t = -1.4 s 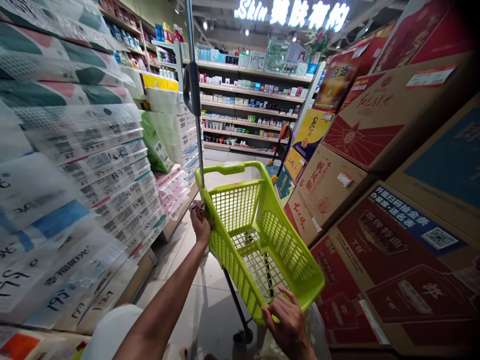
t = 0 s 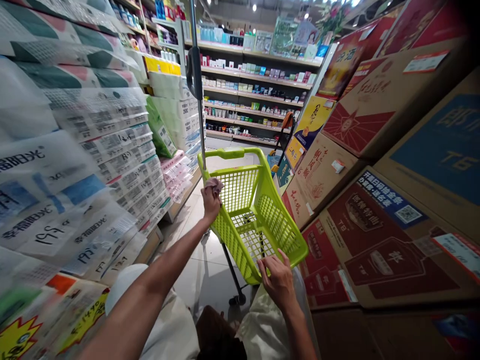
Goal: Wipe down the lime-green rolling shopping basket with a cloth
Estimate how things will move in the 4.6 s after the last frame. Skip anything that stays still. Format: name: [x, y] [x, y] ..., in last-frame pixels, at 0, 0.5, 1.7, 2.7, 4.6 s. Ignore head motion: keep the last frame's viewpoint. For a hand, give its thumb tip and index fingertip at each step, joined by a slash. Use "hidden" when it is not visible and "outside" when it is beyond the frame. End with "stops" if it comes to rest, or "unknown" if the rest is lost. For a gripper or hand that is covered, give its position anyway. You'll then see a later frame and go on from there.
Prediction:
lime-green rolling shopping basket: [250, 216] [254, 216] [257, 207] stops
pinkish wiping cloth: [214, 187] hidden [273, 263] [246, 231] hidden
right hand: [262, 261]/[261, 270] [267, 262]/[267, 270] [319, 267]/[294, 253] [299, 258]/[281, 253] [290, 252]/[274, 250]

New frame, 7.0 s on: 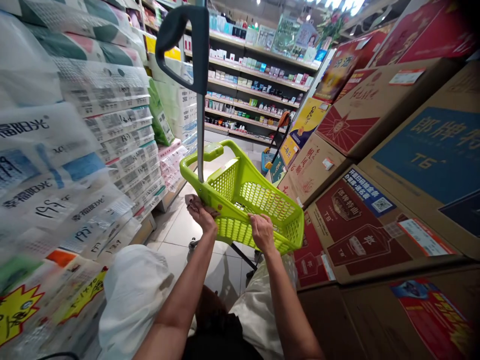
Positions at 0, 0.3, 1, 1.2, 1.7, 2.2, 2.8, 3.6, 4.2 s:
lime-green rolling shopping basket: [243, 203] [243, 206] [252, 212] [253, 212] [254, 212] [254, 214] [254, 213] [253, 212] [248, 210]
pinkish wiping cloth: [197, 204] [201, 211] [207, 221] [210, 223] [202, 189] [203, 214] [180, 218] [195, 202] [191, 211]
left hand: [198, 203]/[197, 204] [199, 200]/[197, 200] [203, 209]/[203, 210] [204, 218]/[202, 217] [211, 197]/[206, 199] [210, 215]/[206, 215] [189, 217]/[191, 213] [197, 205]/[198, 209] [199, 219]/[200, 215]
right hand: [252, 218]/[245, 216] [247, 212]/[239, 213] [244, 217]/[236, 213] [245, 216]/[236, 213] [243, 214]/[235, 218] [246, 215]/[240, 223] [246, 219]/[243, 226] [255, 218]/[253, 229] [254, 216]/[253, 227]

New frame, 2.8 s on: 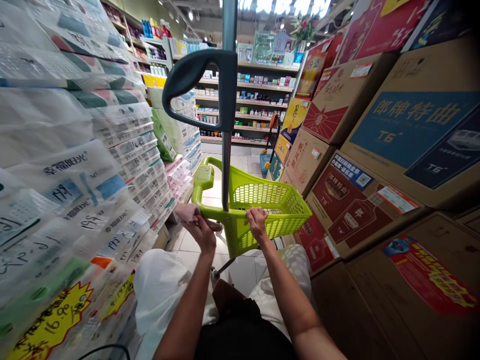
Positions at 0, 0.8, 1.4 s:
pinkish wiping cloth: [192, 216] [202, 202] [200, 209]
left hand: [198, 214]/[200, 212] [203, 203]/[205, 208] [207, 214]/[207, 212]

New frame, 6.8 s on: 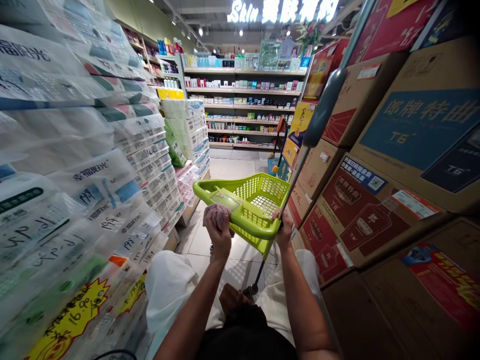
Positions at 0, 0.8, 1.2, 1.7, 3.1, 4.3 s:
pinkish wiping cloth: [217, 215] [211, 190] [218, 193] [240, 199] [220, 200] [204, 218]
left hand: [223, 211]/[214, 206] [227, 190]/[223, 192] [245, 193]/[242, 196] [262, 217]/[265, 213] [237, 198]/[229, 202] [190, 209]/[203, 211]
right hand: [286, 212]/[276, 219] [292, 209]/[282, 217] [297, 205]/[287, 213] [299, 201]/[289, 209] [279, 208]/[277, 218] [279, 210]/[277, 218]

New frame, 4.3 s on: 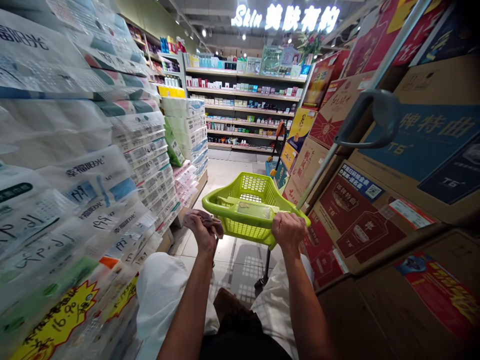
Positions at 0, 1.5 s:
pinkish wiping cloth: [203, 220] [218, 205]
left hand: [189, 211]/[202, 213] [249, 206]/[241, 211]
right hand: [280, 214]/[277, 223] [288, 203]/[283, 203]

